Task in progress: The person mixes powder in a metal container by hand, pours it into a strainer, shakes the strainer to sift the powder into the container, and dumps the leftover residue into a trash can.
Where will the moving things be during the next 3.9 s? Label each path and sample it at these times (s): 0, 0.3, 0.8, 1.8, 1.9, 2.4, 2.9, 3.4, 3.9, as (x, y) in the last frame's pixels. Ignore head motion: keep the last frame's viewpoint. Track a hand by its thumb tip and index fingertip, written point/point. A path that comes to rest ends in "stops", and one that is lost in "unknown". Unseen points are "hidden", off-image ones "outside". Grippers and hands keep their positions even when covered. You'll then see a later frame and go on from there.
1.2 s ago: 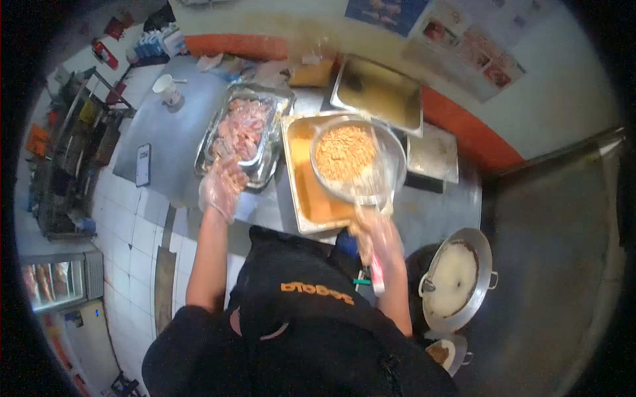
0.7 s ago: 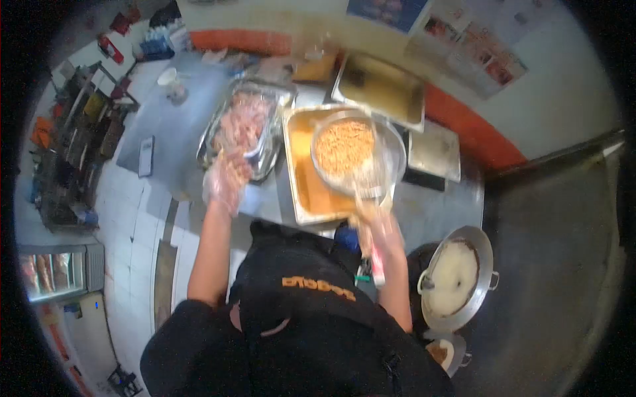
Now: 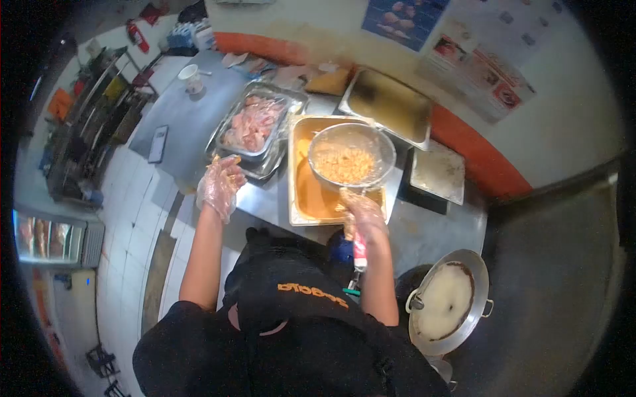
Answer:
metal mesh strainer with red-and-white handle: (351, 158) (348, 163) (328, 158) (99, 200) (101, 182) (146, 119) (148, 119) (123, 137) (165, 192)
left hand: (215, 159)/(231, 160) (195, 167)/(213, 166) (145, 186)/(160, 184) (101, 279)/(104, 277) (99, 283)/(104, 278) (91, 281)/(94, 276) (84, 263)/(88, 257) (90, 267)/(96, 263) (100, 279)/(106, 276)
right hand: (353, 208)/(347, 216) (353, 211)/(348, 219) (328, 204)/(323, 211) (107, 215)/(113, 222) (108, 199)/(111, 206) (139, 140)/(141, 142) (144, 139)/(148, 139) (118, 158)/(121, 162) (163, 211)/(171, 216)

